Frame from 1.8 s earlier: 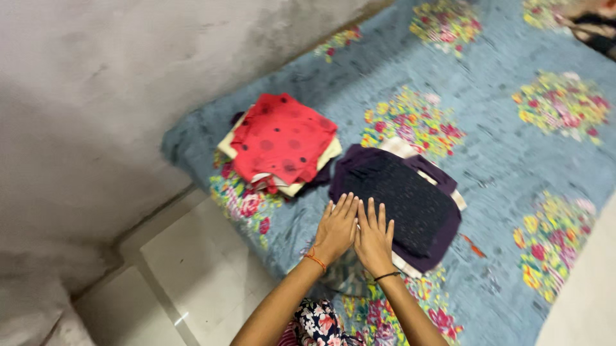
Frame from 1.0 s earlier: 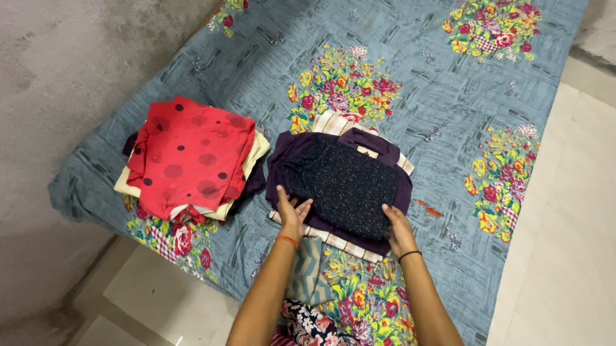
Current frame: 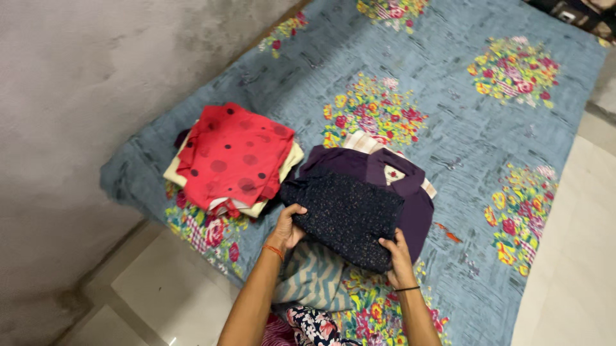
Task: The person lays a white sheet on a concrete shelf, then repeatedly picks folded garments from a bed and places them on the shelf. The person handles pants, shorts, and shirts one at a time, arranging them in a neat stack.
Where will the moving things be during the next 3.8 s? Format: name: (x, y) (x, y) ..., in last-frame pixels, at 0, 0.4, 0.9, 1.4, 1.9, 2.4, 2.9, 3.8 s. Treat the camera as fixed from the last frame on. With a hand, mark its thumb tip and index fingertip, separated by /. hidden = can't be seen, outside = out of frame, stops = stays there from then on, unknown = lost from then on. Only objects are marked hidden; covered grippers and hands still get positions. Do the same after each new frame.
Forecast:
dark navy speckled folded garment: (343, 217) (289, 222) (169, 273) outside outside outside outside outside
left hand: (303, 210)/(317, 201) (234, 236)/(244, 216) outside/(59, 303) outside unknown
right hand: (381, 240)/(383, 225) (338, 237)/(339, 218) (234, 261)/(223, 232) outside outside unknown

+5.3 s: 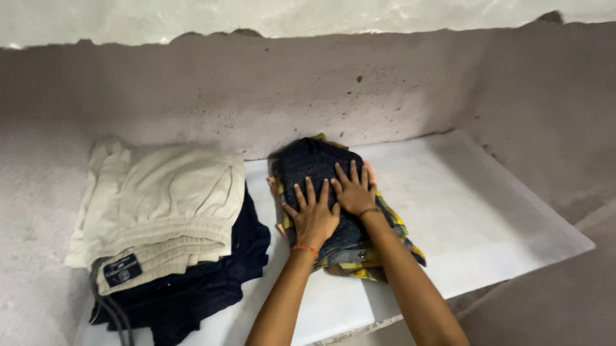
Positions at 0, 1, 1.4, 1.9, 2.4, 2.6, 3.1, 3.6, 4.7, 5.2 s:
left hand: (338, 206)/(325, 181) (444, 292)/(444, 263) outside outside outside outside unknown
right hand: (331, 184)/(337, 165) (443, 295)/(451, 266) outside outside outside outside unknown

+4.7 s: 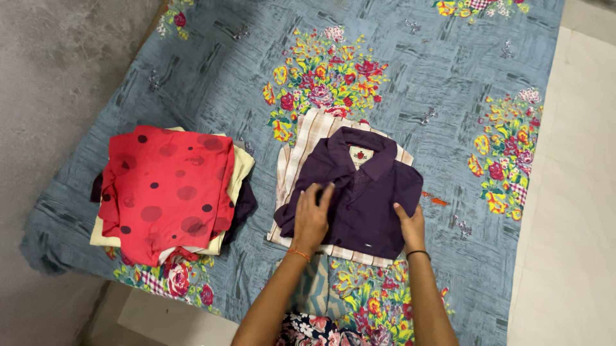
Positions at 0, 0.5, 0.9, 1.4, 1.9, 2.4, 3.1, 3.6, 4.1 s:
purple collared shirt: (354, 197) (339, 195) (344, 196) (350, 196) (316, 213) (229, 265) outside outside outside
left hand: (321, 207)/(331, 182) (309, 215)/(302, 180) (304, 212)/(302, 180) (306, 193)/(294, 168) (247, 186)/(248, 171) (131, 260)/(105, 229) outside outside unknown
right hand: (396, 206)/(404, 200) (355, 216)/(367, 194) (381, 197)/(403, 178) (383, 202)/(393, 188) (380, 201)/(385, 185) (309, 204)/(308, 190) (175, 251)/(168, 237) outside outside

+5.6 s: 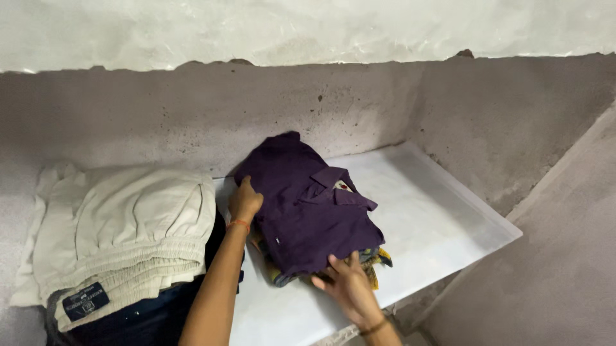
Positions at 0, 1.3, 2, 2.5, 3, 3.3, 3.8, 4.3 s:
purple collared shirt: (306, 207) (299, 207) (304, 211) (303, 217) (302, 214) (302, 218) (304, 223) (304, 223)
left hand: (255, 196)/(246, 175) (305, 195)/(287, 179) (306, 195)/(288, 177) (298, 197)/(283, 180) (291, 204)/(280, 185) (297, 199)/(284, 183) (305, 204)/(289, 187) (337, 258)/(329, 236)
right hand: (334, 260)/(344, 249) (322, 194)/(330, 174) (279, 170)/(283, 153) (258, 154)/(267, 149) (233, 176)/(237, 167) (253, 162)/(259, 152) (316, 237)/(320, 213) (344, 261)/(344, 236)

